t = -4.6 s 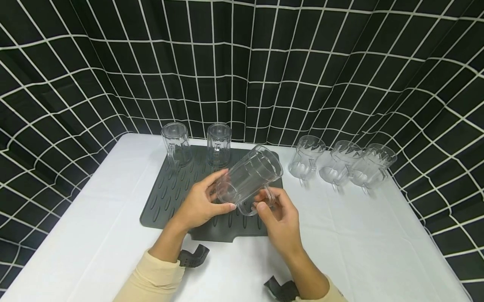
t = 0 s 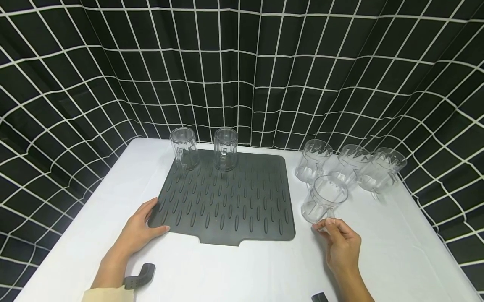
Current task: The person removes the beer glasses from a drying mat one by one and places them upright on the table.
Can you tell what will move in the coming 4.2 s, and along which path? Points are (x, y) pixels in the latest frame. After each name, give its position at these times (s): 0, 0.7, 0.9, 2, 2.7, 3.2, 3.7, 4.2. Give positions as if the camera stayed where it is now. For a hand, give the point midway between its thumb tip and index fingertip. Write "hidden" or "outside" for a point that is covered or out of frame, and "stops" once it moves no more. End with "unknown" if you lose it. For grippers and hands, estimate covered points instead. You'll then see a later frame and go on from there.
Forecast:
right hand: (329, 222) (330, 222) (335, 221) (322, 198) (275, 173) (259, 160) (244, 155) (235, 155)

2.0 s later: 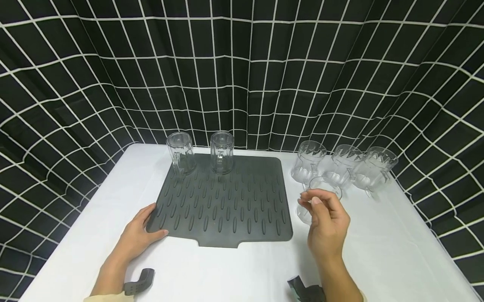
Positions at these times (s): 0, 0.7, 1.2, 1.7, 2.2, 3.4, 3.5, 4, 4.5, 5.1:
clear glass beer mug: (222, 153) (222, 153) (222, 153) (222, 153) (222, 153) (221, 152) (222, 152) (227, 154) (234, 159) (247, 171)
right hand: (316, 196) (270, 174) (254, 161) (240, 157) (231, 158) (219, 163) (220, 163) (225, 165) (233, 174) (245, 192)

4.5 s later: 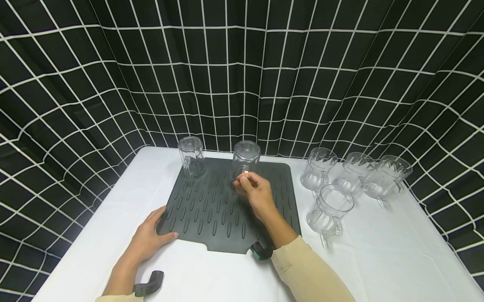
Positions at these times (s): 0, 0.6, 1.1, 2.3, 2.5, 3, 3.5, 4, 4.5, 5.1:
clear glass beer mug: (245, 164) (259, 176) (269, 182) (275, 188) (275, 190) (276, 194) (278, 195) (274, 195) (265, 198) (259, 201)
right hand: (243, 179) (256, 197) (265, 207) (272, 217) (271, 218) (270, 224) (269, 223) (265, 226) (258, 229) (254, 234)

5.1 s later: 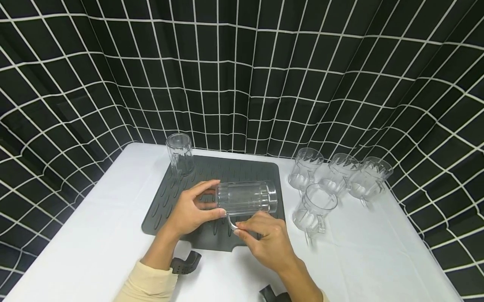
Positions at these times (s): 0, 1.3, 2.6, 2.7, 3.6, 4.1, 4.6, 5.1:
clear glass beer mug: (246, 198) (242, 187) (242, 194) (242, 194) (260, 187) (295, 179) (333, 174) (367, 178)
left hand: (227, 197) (226, 194) (237, 205) (238, 205) (210, 197) (184, 200) (168, 205) (160, 210)
right hand: (240, 231) (260, 206) (243, 224) (243, 226) (262, 220) (299, 211) (341, 204) (377, 208)

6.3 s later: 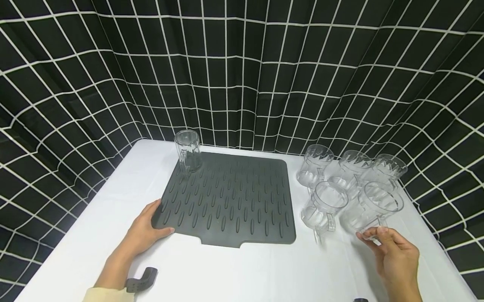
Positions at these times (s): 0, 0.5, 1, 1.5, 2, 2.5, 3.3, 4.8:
right hand: (382, 230) (374, 234) (376, 235) (378, 233) (427, 234) (427, 241) (338, 210) (234, 176)

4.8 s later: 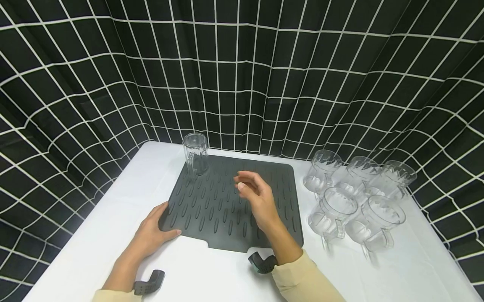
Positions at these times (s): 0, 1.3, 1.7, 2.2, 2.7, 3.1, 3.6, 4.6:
clear glass beer mug: (196, 154) (196, 154) (196, 154) (196, 154) (196, 154) (196, 152) (196, 155) (207, 157)
right hand: (244, 180) (215, 170) (209, 170) (203, 168) (196, 167) (192, 163) (192, 166) (204, 175)

